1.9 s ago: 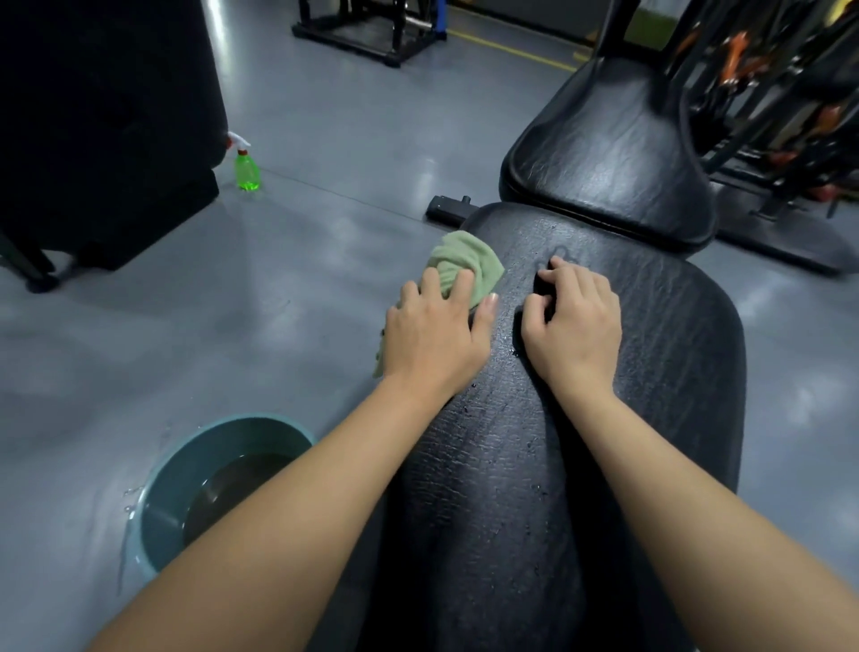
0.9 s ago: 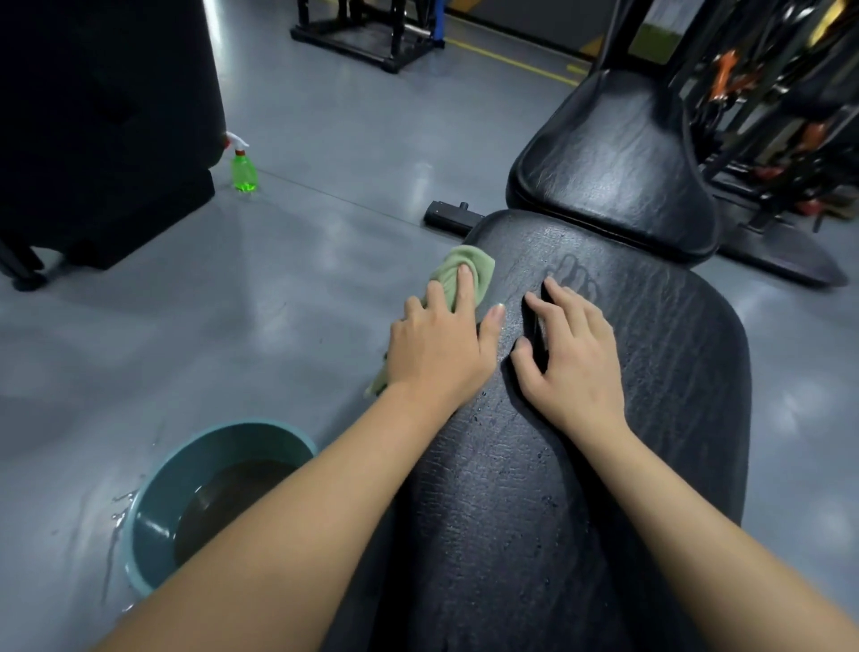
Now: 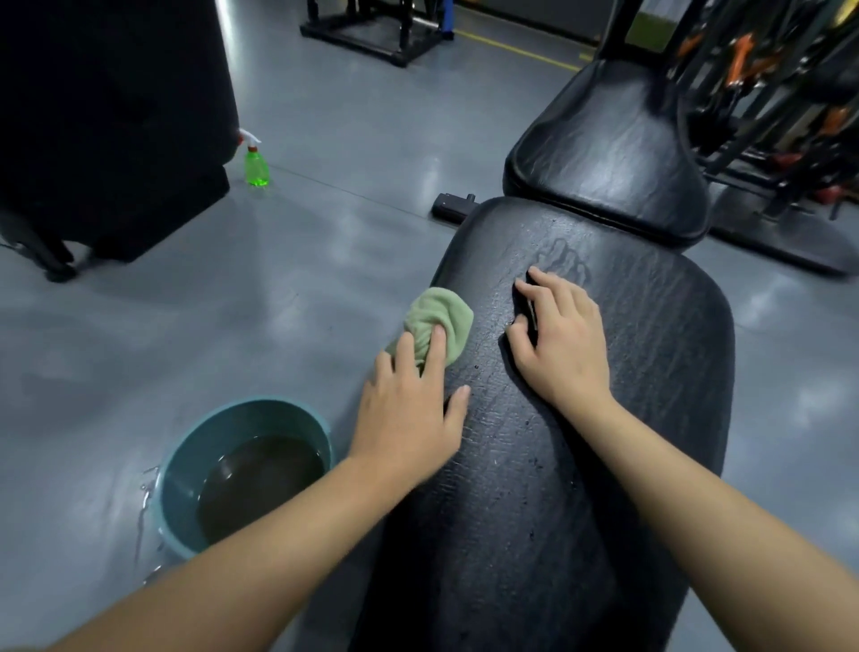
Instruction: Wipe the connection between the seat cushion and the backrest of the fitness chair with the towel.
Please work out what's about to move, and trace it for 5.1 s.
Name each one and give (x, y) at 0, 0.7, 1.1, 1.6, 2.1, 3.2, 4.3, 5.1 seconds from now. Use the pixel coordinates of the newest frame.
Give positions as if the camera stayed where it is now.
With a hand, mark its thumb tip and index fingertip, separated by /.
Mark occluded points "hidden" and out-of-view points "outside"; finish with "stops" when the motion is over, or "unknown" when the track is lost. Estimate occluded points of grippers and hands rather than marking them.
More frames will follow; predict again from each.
light green towel: (432, 329) (424, 323) (429, 318) (391, 474) (423, 331) (508, 211) (418, 415) (464, 263)
left hand: (463, 385)/(431, 328) (461, 320)/(435, 322) (444, 341)/(431, 329) (428, 486)/(412, 478) (441, 328)/(426, 327) (524, 210)/(516, 203) (442, 462)/(425, 402) (486, 280)/(471, 239)
right hand: (523, 317)/(525, 287) (533, 321)/(527, 302) stops

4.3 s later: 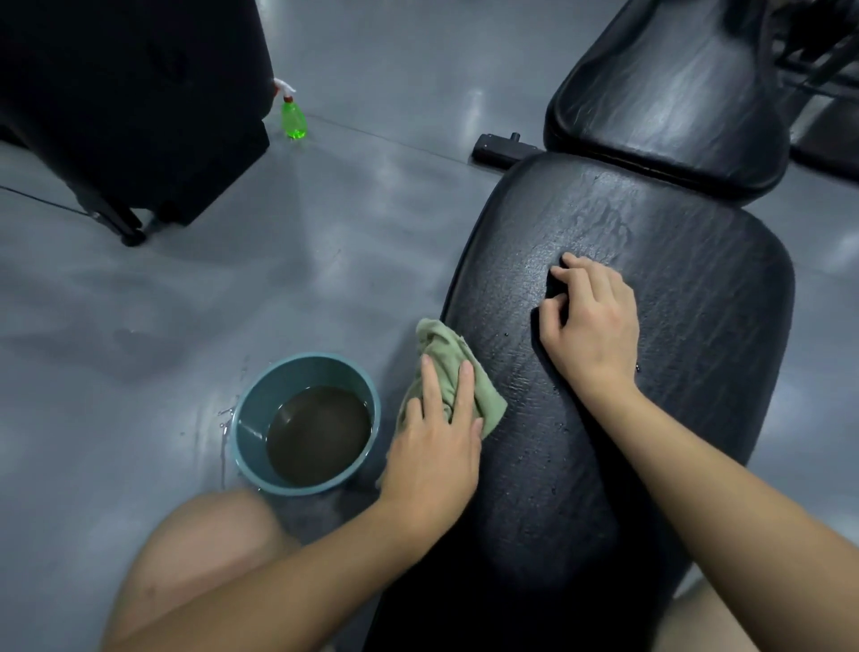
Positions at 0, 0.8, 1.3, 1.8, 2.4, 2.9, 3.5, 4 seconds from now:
light green towel: (450, 379) (497, 228) (567, 166) (512, 209) (465, 352) (437, 476) (405, 562) (381, 618)
left hand: (472, 422)/(456, 367) (520, 245)/(505, 201) (584, 151)/(566, 162) (524, 226)/(523, 194) (474, 384)/(454, 331) (444, 489)/(414, 447) (403, 576)/(387, 551) (370, 637)/(367, 636)
right hand: (561, 297)/(561, 277) (567, 293)/(562, 273) (558, 296)/(561, 276) (564, 295)/(561, 283) (525, 330)/(520, 319) (433, 397)/(420, 388) (415, 463)/(436, 453) (398, 516)/(429, 505)

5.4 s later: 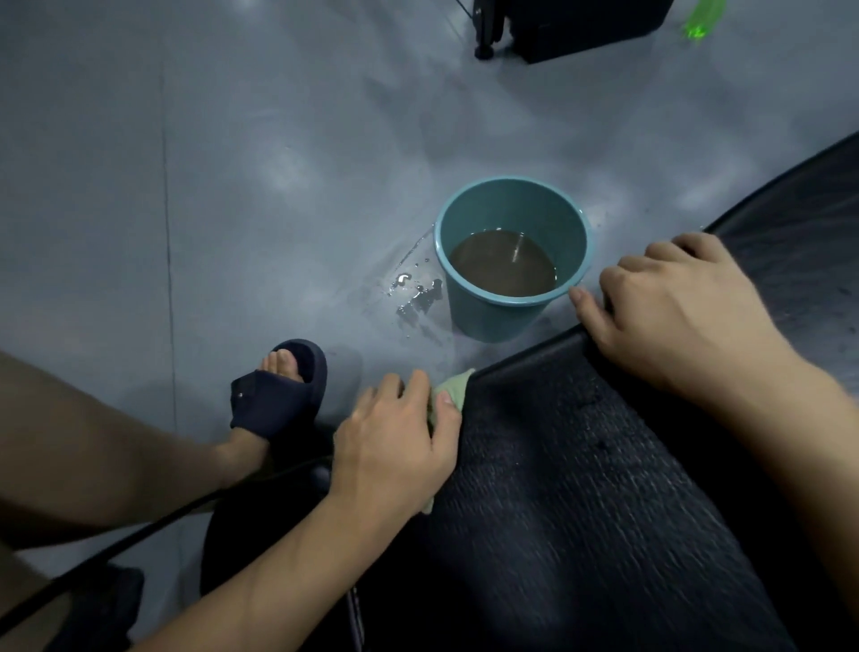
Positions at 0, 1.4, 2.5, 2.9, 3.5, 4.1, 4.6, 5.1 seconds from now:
light green towel: (447, 403) outside outside (754, 223) (600, 322) (453, 388) (448, 386) (656, 288)
left hand: (446, 396)/(425, 414) outside outside (758, 219)/(775, 168) (606, 330)/(588, 331) (472, 379)/(437, 407) (454, 378)/(431, 412) (678, 266)/(625, 325)
right hand: (587, 285)/(635, 308) outside outside (813, 200)/(793, 151) (634, 269)/(632, 287) (596, 292)/(649, 303) (600, 293)/(646, 303) (784, 194)/(780, 174)

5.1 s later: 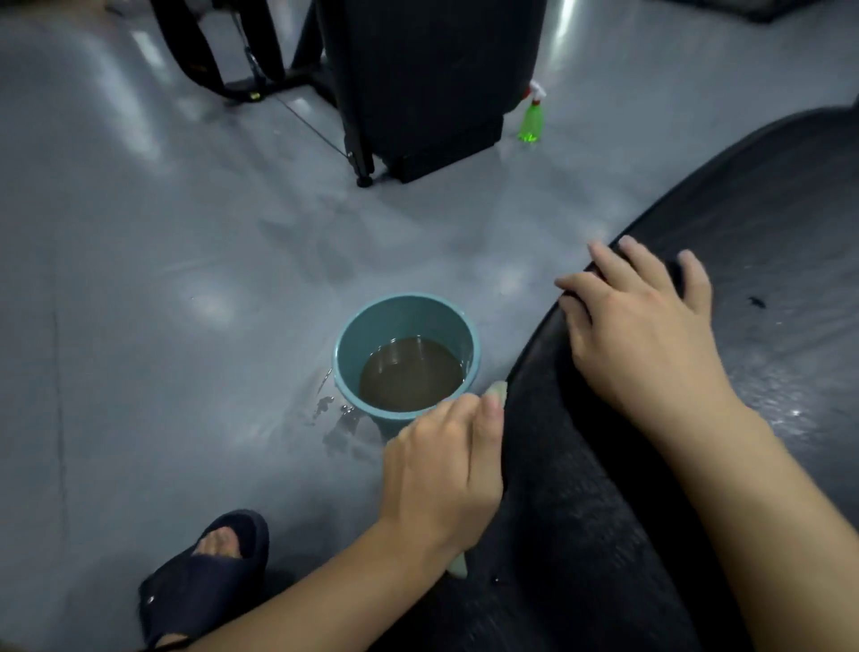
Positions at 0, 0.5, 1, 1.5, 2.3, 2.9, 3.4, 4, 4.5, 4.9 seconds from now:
light green towel: (486, 417) (620, 251) (851, 116) outside outside (752, 158) (836, 117) (641, 241) (496, 306) (434, 286)
left hand: (492, 399)/(475, 453) (660, 231)/(625, 254) outside/(832, 121) (856, 104)/outside outside (759, 166)/(747, 139) (833, 115)/(791, 134) (659, 237)/(617, 246) (590, 262)/(540, 265) (466, 237)/(450, 247)
right hand: (572, 303)/(568, 284) (715, 249)/(706, 209) (850, 248)/(856, 186) (846, 248)/(852, 194) outside/(849, 188) (850, 247)/(848, 190) (855, 233)/(847, 179) (777, 232)/(746, 224) (755, 220)/(715, 230) (474, 289)/(475, 278)

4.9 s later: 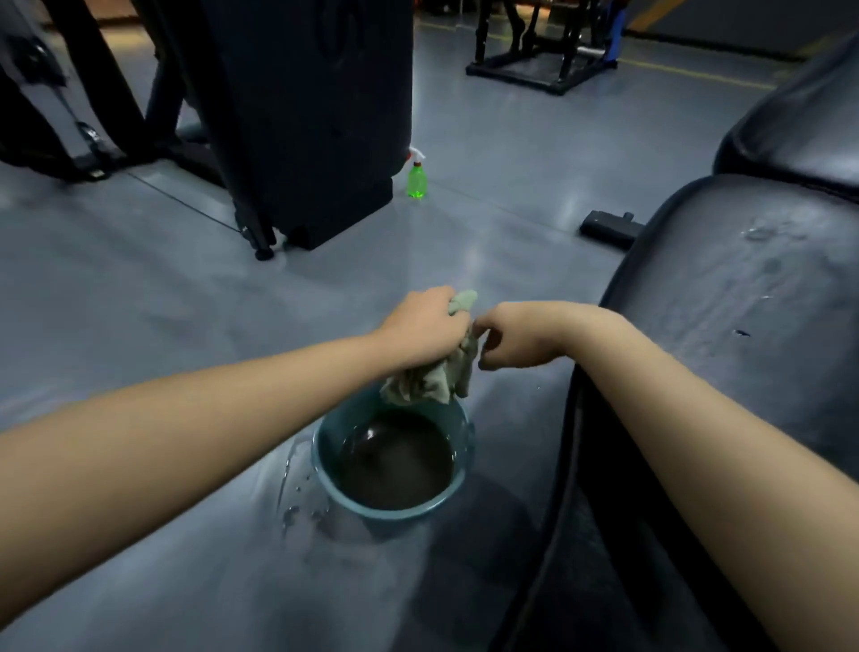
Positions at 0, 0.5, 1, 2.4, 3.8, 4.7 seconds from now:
light green towel: (436, 366) (454, 414) (454, 390) (596, 487) (571, 563) outside
left hand: (460, 312)/(447, 324) (462, 366)/(464, 375) (456, 322)/(447, 348) (602, 608)/(623, 557) (594, 629)/(591, 574) outside
right hand: (480, 361)/(470, 348) (468, 393)/(481, 385) (510, 371)/(511, 366) outside/(746, 638) outside outside

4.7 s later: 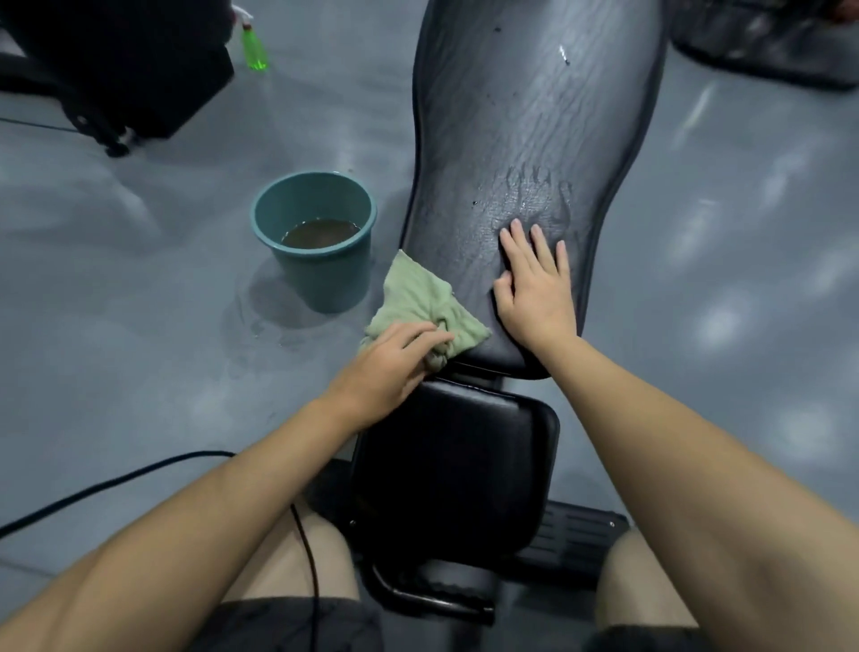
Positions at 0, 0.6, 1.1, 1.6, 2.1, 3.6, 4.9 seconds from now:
light green towel: (421, 312) (416, 327) (458, 353) (403, 336) (441, 362) (451, 356) (413, 333)
left hand: (416, 379)/(443, 338) (392, 362)/(380, 323) (445, 358)/(436, 336) (429, 294)/(438, 247) stops
right hand: (509, 274)/(508, 233) (424, 377)/(437, 350) (490, 370)/(494, 367) (404, 350)/(406, 339) (469, 381)/(456, 361) (470, 373)/(471, 373) (417, 362)/(414, 360)

